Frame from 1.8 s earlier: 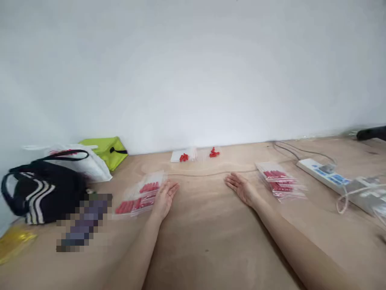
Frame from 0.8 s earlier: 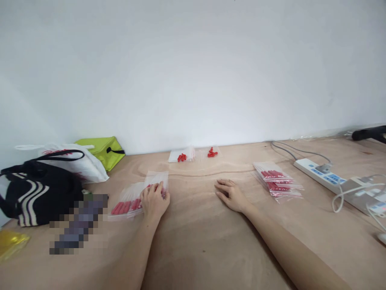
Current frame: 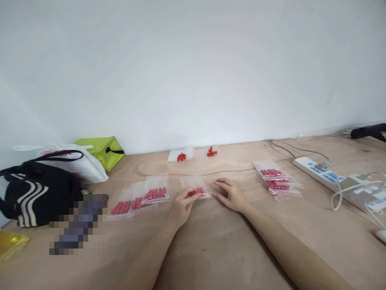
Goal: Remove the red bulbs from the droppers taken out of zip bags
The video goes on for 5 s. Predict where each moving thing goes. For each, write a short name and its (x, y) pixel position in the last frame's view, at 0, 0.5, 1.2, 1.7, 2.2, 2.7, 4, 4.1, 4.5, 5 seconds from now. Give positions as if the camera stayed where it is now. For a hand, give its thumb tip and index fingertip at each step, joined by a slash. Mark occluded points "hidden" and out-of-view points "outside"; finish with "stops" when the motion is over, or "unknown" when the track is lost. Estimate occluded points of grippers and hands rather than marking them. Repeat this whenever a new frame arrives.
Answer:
clear zip bag of droppers: (194, 188) (206, 188) (204, 187) (204, 185) (207, 184) (205, 185) (198, 193) stops
left hand: (194, 198)/(202, 195) (203, 200)/(206, 201) (202, 201)/(203, 205) (203, 196)/(191, 184) (202, 196)/(195, 183) (199, 198)/(195, 184) (196, 199)/(196, 191) stops
right hand: (216, 195)/(212, 184) (209, 201)/(206, 201) (209, 201)/(204, 200) (208, 198)/(206, 200) (209, 197)/(205, 199) (204, 196)/(203, 200) (208, 199)/(205, 195) (208, 203)/(204, 194) (209, 203)/(209, 182) (208, 206)/(210, 197)

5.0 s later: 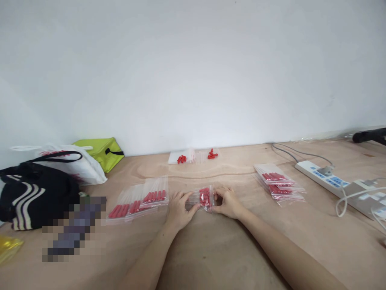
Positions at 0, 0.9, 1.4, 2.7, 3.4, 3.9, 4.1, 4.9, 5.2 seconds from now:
clear zip bag of droppers: (200, 198) (200, 200) (200, 201) (201, 199) (193, 191) (194, 191) (194, 191) (196, 191) (203, 195)
bunch of red-bulb droppers: hidden (205, 199) (209, 201) (220, 196) (237, 183) (232, 192) (234, 192) stops
pair of red-bulb droppers: hidden hidden hidden (203, 194) (194, 188) (194, 188) (194, 189) (196, 188) (202, 192)
left hand: (198, 204)/(195, 194) (198, 205)/(197, 200) (198, 205)/(196, 200) (196, 203)/(195, 198) (188, 197)/(187, 190) (189, 198)/(189, 190) (190, 198)/(189, 190) (191, 199)/(190, 191) (197, 206)/(197, 194)
right hand: (209, 211)/(211, 201) (208, 210)/(210, 201) (215, 207)/(213, 202) (219, 203)/(215, 197) (236, 186)/(233, 184) (228, 197)/(227, 189) (230, 194)/(228, 190) (238, 186)/(236, 187) (225, 193)/(223, 193)

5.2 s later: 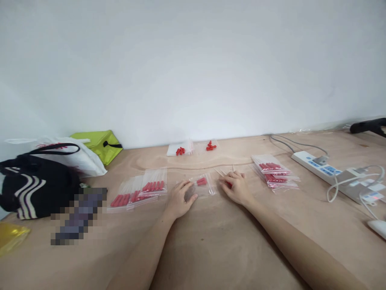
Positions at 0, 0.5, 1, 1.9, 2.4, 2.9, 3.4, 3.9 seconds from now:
clear zip bag of droppers: (200, 185) (200, 193) (200, 196) (197, 186) (198, 187) (205, 180) (242, 157) (244, 171)
clear zip bag of droppers: (154, 182) (154, 182) (154, 182) (154, 182) (154, 182) (154, 182) (154, 181) (179, 181)
pair of red-bulb droppers: (200, 182) (202, 188) (207, 192) (224, 175) (225, 178) stops
left hand: (195, 195)/(195, 184) (196, 202)/(195, 187) (197, 203)/(197, 188) (191, 195)/(189, 187) (193, 196)/(191, 187) (189, 191)/(187, 184) (157, 194)/(162, 181) (189, 189)/(193, 184)
right hand: (222, 183)/(219, 182) (207, 192)/(208, 187) (212, 196)/(211, 191) (227, 182)/(221, 178) (223, 183)/(222, 182) (221, 178)/(224, 181) (252, 164)/(255, 158) (250, 174)/(247, 171)

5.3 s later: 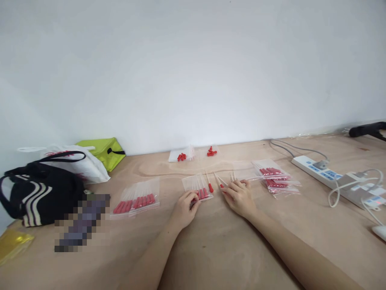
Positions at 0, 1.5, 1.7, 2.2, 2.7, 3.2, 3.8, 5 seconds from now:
clear zip bag of droppers: (197, 188) (199, 187) (199, 187) (198, 188) (199, 198) (197, 202) stops
bunch of red-bulb droppers: hidden hidden hidden hidden hidden (203, 201) (206, 200) (226, 200)
left hand: (199, 202)/(199, 204) (202, 201)/(203, 202) (202, 198)/(203, 201) (198, 194)/(201, 199) (196, 202)/(200, 192) (197, 206)/(194, 192) stops
right hand: (224, 191)/(222, 192) (209, 199)/(207, 200) (208, 197)/(207, 200) (206, 202)/(205, 205) (213, 203)/(210, 204) (206, 208)/(202, 202) (212, 203)/(208, 201) (233, 207)/(226, 203)

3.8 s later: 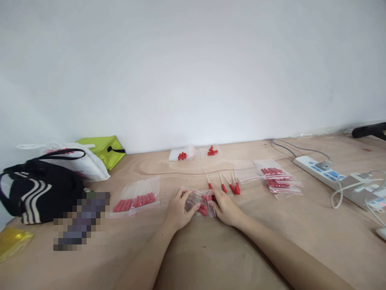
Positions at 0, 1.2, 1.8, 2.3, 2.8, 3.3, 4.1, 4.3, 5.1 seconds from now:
clear zip bag of droppers: (200, 203) (199, 203) (197, 204) (197, 204) (199, 206) (197, 205) (195, 204) (191, 205) (188, 207)
bunch of red-bulb droppers: (206, 199) (227, 199) (225, 179) (224, 184) stops
pair of red-bulb droppers: (201, 209) (199, 208) (199, 211) (199, 211) (198, 211) (202, 208) (214, 200) (226, 191) (230, 185)
left hand: (198, 204)/(195, 192) (196, 204)/(193, 194) (206, 181)/(206, 179) (213, 181)/(213, 179) (192, 202)/(196, 198) (193, 207)/(194, 197) (186, 210)/(186, 198) (182, 211)/(182, 198) (197, 214)/(200, 199)
right hand: (212, 202)/(208, 200) (233, 206)/(226, 202) (227, 183)/(223, 180) (224, 187)/(219, 186) (225, 203)/(225, 205) (206, 219)/(204, 213) (217, 205)/(214, 200) (230, 189)/(229, 185) (225, 187)/(226, 186)

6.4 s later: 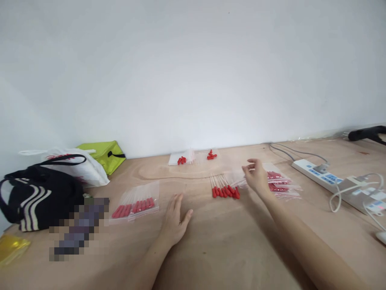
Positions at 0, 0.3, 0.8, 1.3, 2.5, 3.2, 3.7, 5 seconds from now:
clear zip bag of droppers: (234, 164) (246, 176) stops
clear zip bag of droppers: (145, 199) (145, 199) (148, 196) (170, 199) (190, 194) (188, 196) (188, 196) (192, 212)
left hand: (188, 210)/(184, 193) (189, 211)/(186, 196) (167, 204)/(161, 194) (174, 215)/(175, 202) (195, 206)/(197, 211) (192, 207)/(194, 212) (192, 208)/(193, 213) (191, 224)/(194, 209)
right hand: (244, 167)/(245, 162) (257, 175)/(254, 174) (243, 185)/(242, 184) (236, 193)/(232, 192) (202, 205)/(202, 208) (196, 211)/(198, 213) (201, 204)/(198, 207) (207, 206)/(202, 208)

